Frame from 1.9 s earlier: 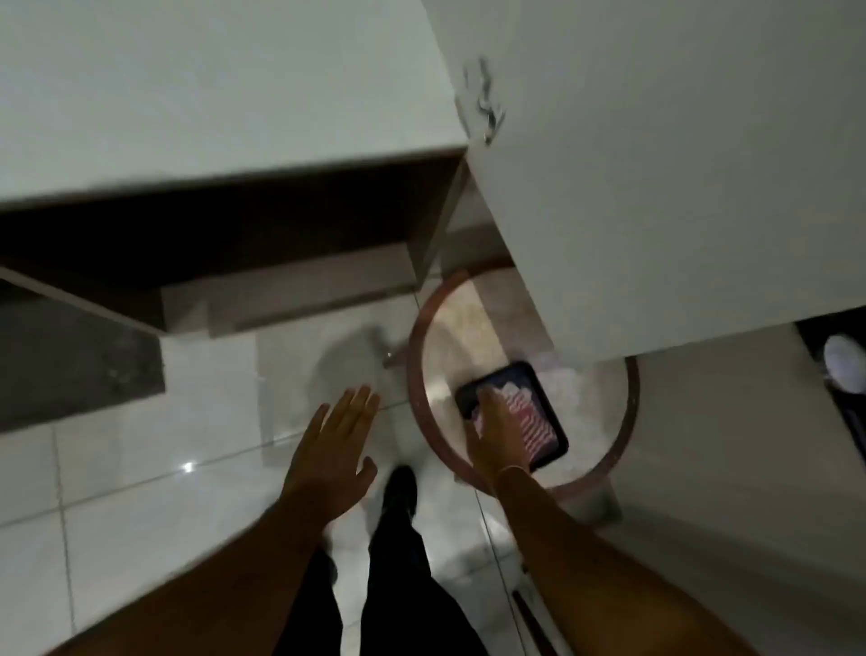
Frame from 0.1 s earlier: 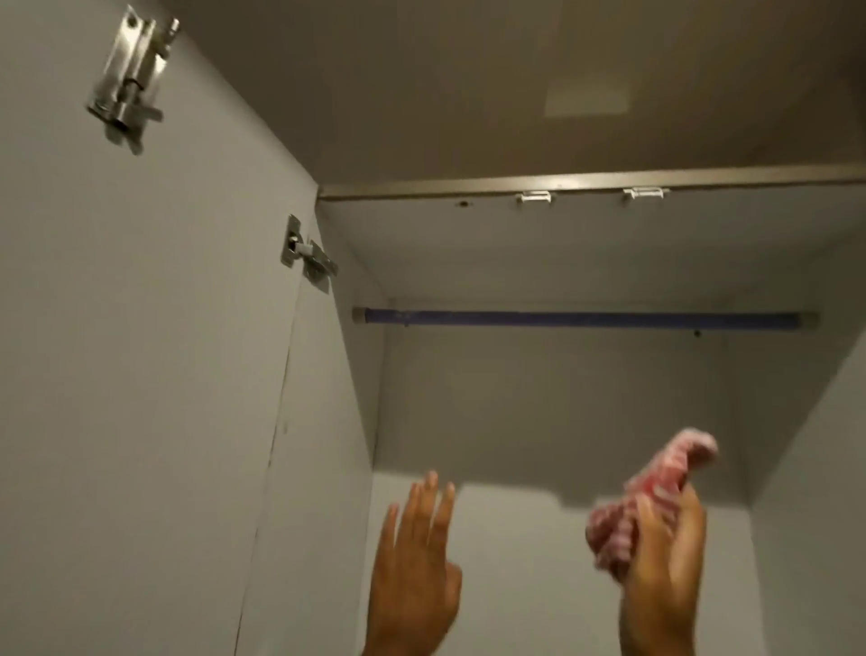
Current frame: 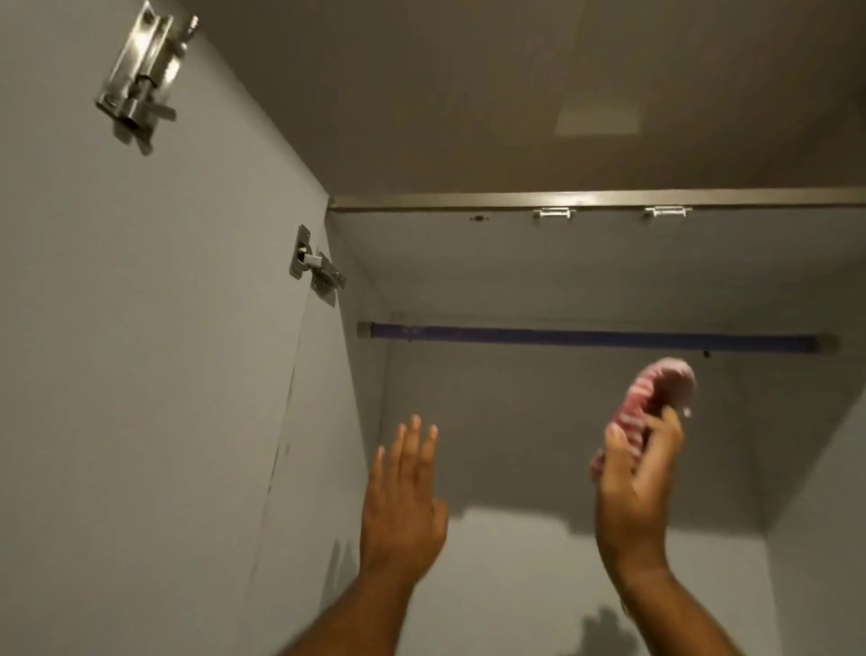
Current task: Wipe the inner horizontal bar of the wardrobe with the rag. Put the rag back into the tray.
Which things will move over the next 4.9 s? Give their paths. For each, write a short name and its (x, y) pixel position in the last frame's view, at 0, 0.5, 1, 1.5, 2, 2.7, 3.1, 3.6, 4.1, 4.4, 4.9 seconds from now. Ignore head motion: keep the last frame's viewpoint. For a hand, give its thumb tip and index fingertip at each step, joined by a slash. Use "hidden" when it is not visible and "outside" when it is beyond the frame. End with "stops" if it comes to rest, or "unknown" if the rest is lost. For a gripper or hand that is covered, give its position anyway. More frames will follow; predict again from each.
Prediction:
red and white checkered rag: hidden (492, 335) (434, 339) (447, 340) (658, 351) (763, 343) (784, 355) (631, 589) outside hidden hidden

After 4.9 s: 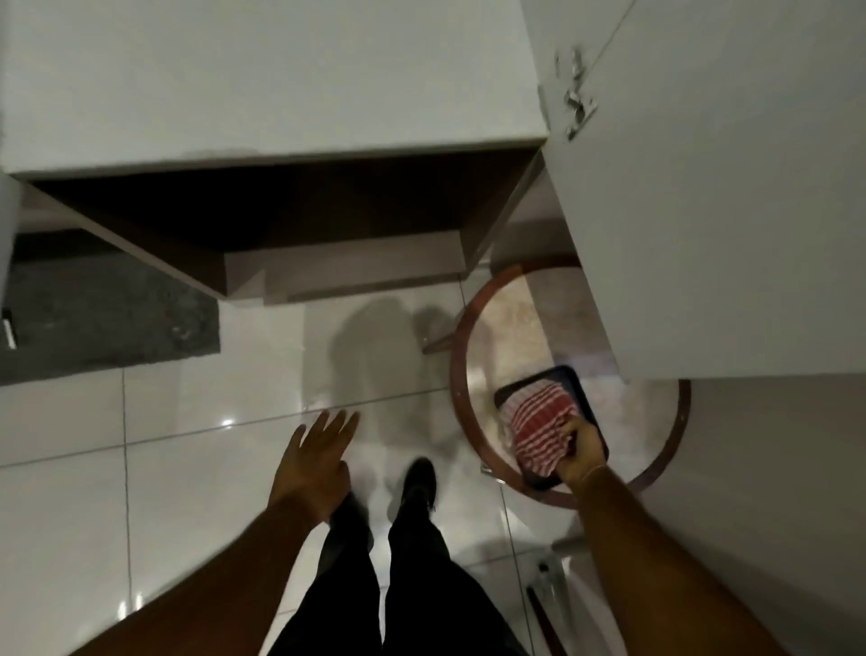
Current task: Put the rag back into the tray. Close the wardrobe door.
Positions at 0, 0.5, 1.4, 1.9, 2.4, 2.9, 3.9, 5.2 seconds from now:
red and white checkered rag: (539, 425) (570, 440) hidden hidden hidden hidden hidden hidden
left hand: (338, 459)/(352, 405) (353, 422)/(332, 367) unknown
right hand: (564, 435)/(542, 418) (490, 395)/(498, 357) unknown

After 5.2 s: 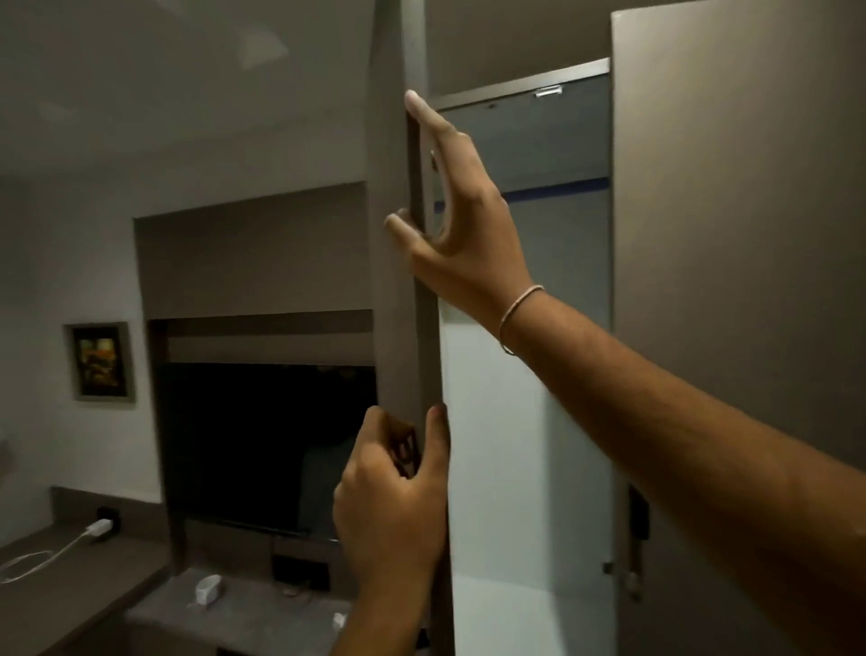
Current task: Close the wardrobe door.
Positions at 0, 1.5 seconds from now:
wardrobe door with black handle and lock: (744, 338) (771, 338)
wardrobe door with slide bolt: (402, 331) (488, 335)
left hand: (441, 416)/(414, 444) (612, 401)/(584, 375)
right hand: (395, 209)/(430, 103) (605, 282)/(620, 231)

